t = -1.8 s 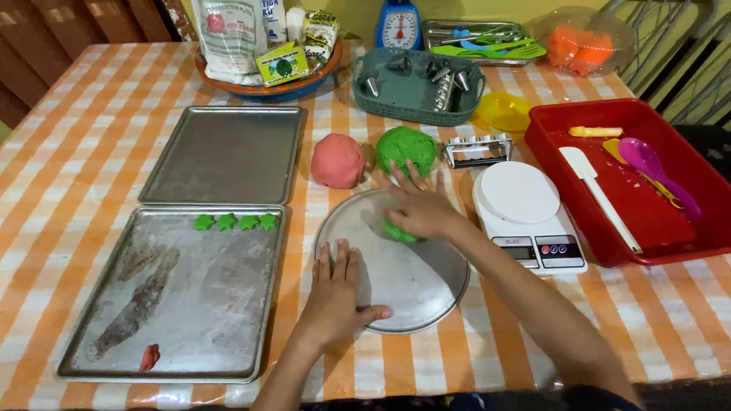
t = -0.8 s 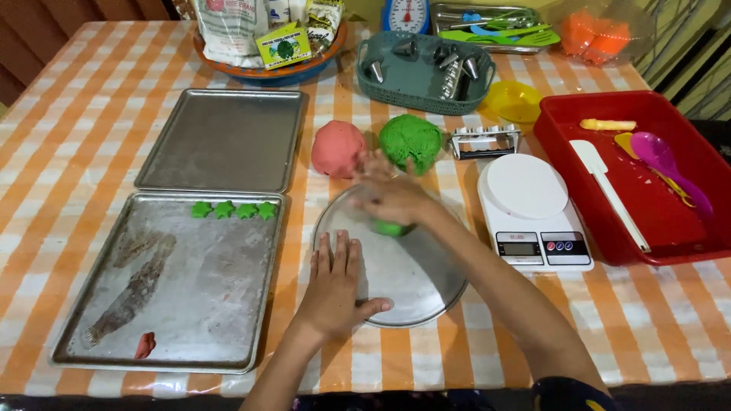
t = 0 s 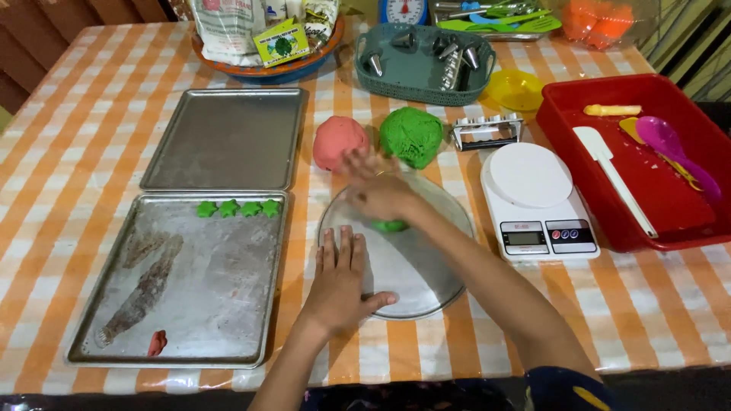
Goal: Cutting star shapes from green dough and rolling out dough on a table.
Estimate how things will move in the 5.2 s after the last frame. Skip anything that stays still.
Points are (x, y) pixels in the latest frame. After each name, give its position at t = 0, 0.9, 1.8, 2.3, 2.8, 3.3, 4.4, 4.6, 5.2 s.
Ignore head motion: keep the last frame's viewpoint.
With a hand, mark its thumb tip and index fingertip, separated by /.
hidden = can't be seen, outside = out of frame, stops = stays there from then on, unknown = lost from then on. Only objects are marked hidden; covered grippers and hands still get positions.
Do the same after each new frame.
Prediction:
small green dough ball: (389, 221) (384, 231) (385, 228) (399, 225) (414, 222) hidden (424, 233) (409, 215) (413, 219)
right hand: (348, 198)/(337, 165) (356, 230)/(356, 216) (383, 230)/(362, 202) (340, 247)/(339, 214) (406, 191)/(390, 171) (369, 247)/(356, 214) (414, 219)/(412, 206) (382, 192)/(376, 158) (396, 195)/(389, 169)

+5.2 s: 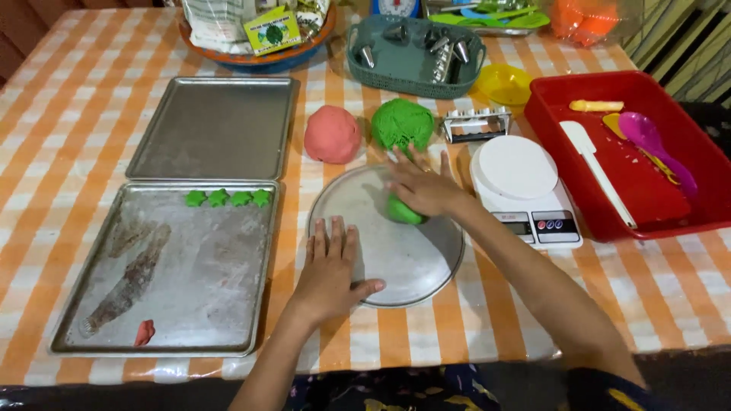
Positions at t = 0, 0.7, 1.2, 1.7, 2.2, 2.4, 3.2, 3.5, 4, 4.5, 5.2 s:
small green dough ball: (404, 209) (401, 226) (397, 211) (394, 197) (400, 208) (403, 213) (389, 216) (387, 231) (386, 225) (385, 220) (408, 219)
right hand: (388, 185)/(381, 160) (385, 211)/(383, 187) (322, 250)/(319, 209) (374, 164)/(372, 139) (367, 243)/(361, 229) (397, 196)/(383, 174) (382, 173)/(367, 171) (382, 240)/(365, 219) (352, 214)/(335, 198) (350, 191)/(344, 181) (390, 187)/(384, 176)

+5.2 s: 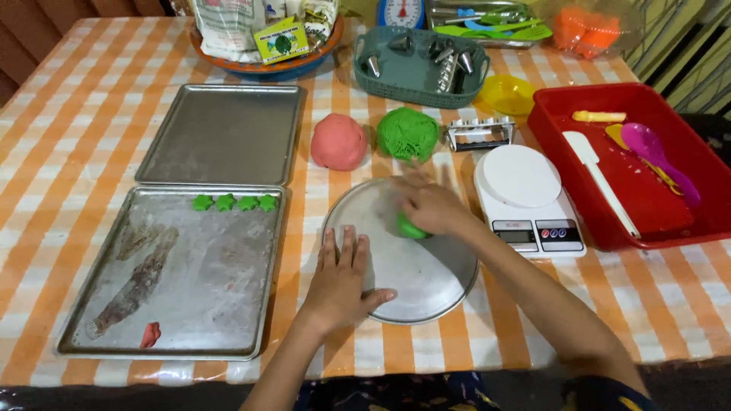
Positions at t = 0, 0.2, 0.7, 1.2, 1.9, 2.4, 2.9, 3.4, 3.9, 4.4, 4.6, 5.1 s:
small green dough ball: (413, 225) (385, 234) (420, 220) (400, 242) (396, 232) (393, 225) (404, 222) (391, 218) (379, 215) (409, 209) (384, 207) (405, 204)
left hand: (396, 294)/(362, 241) (403, 312)/(362, 240) (404, 310)/(360, 242) (398, 299)/(351, 235) (402, 303)/(355, 239) (399, 300)/(353, 234) (400, 297)/(355, 232) stops
right hand: (396, 193)/(390, 183) (340, 217)/(339, 208) (401, 194)/(387, 174) (381, 252)/(369, 213) (378, 260)/(358, 234) (336, 211)/(324, 180) (380, 213)/(374, 181) (361, 267)/(349, 223) (335, 198)/(327, 170) (392, 185)/(384, 159) (343, 179)/(338, 150) (381, 177)/(386, 146)

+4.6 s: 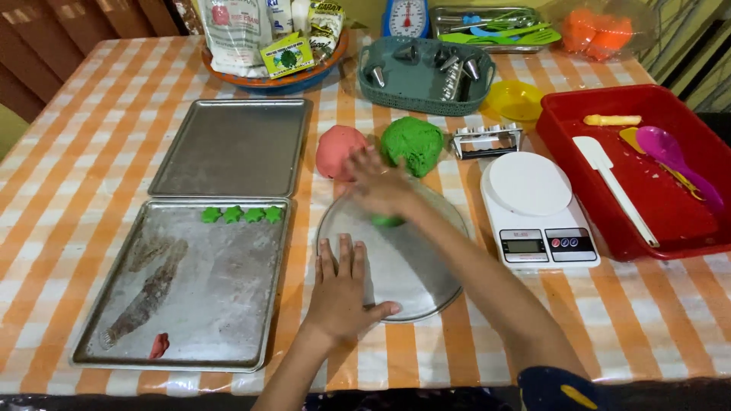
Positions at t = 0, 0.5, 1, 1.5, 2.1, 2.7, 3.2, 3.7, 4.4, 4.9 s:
small green dough ball: (388, 217) (409, 214) (399, 239) (383, 232) (389, 234) (396, 237) (413, 219) hidden hidden hidden
left hand: (402, 305)/(357, 247) (400, 306)/(358, 242) (409, 318)/(370, 248) (402, 307)/(356, 246) stops
right hand: (347, 189)/(343, 160) (384, 187)/(390, 156) (372, 239)/(355, 209) (357, 233)/(352, 203) (363, 266)/(348, 240) (355, 208)/(352, 178) (394, 193)/(403, 156) (384, 252)/(375, 213) (378, 239)/(369, 212) (349, 208)/(341, 184)

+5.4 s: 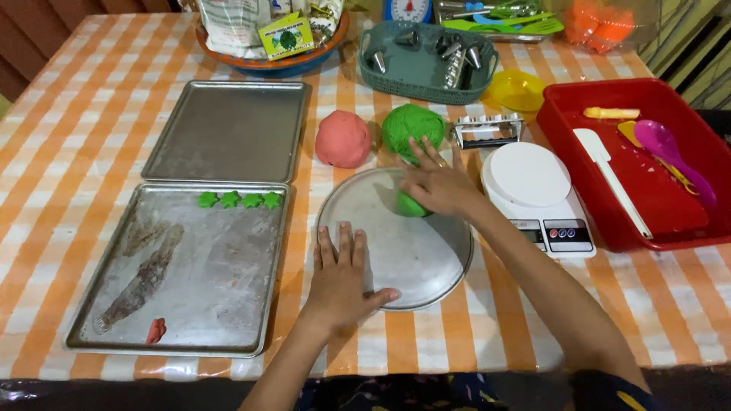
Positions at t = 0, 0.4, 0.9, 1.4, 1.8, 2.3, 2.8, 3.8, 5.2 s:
small green dough ball: (412, 202) (406, 202) (397, 202) (411, 215) (406, 214) (399, 212) (393, 210) (394, 212) (392, 219)
right hand: (401, 186)/(400, 171) (345, 238)/(342, 205) (373, 174)/(370, 135) (406, 202)/(396, 169) (320, 228)/(315, 187) (348, 216)/(344, 185) (378, 218)/(375, 202) (389, 200)/(386, 201) (634, 192)/(607, 178)

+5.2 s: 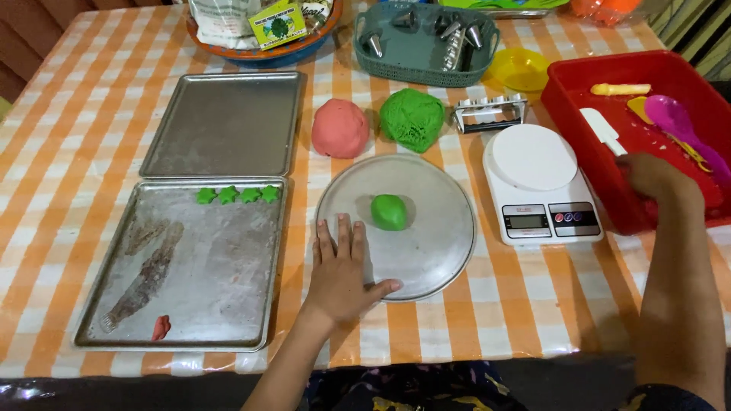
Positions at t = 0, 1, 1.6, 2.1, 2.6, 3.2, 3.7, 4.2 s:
steel rolling pin: hidden (434, 195) (440, 196) (399, 190) (401, 203) (401, 225) (395, 218) (390, 195)
left hand: (400, 282)/(356, 222) (405, 235)/(405, 198) (403, 241)/(416, 198) (378, 207)/(361, 185) (375, 214)/(357, 200) (366, 251)/(366, 216) (378, 212)/(363, 197) (361, 154)/(352, 135)
right hand: (641, 174)/(613, 160) (430, 231)/(435, 231) (432, 231)/(439, 234) (438, 199)/(428, 182) (436, 208)/(435, 196) (433, 236)/(423, 208) (411, 206)/(417, 185) (405, 167)/(411, 145)

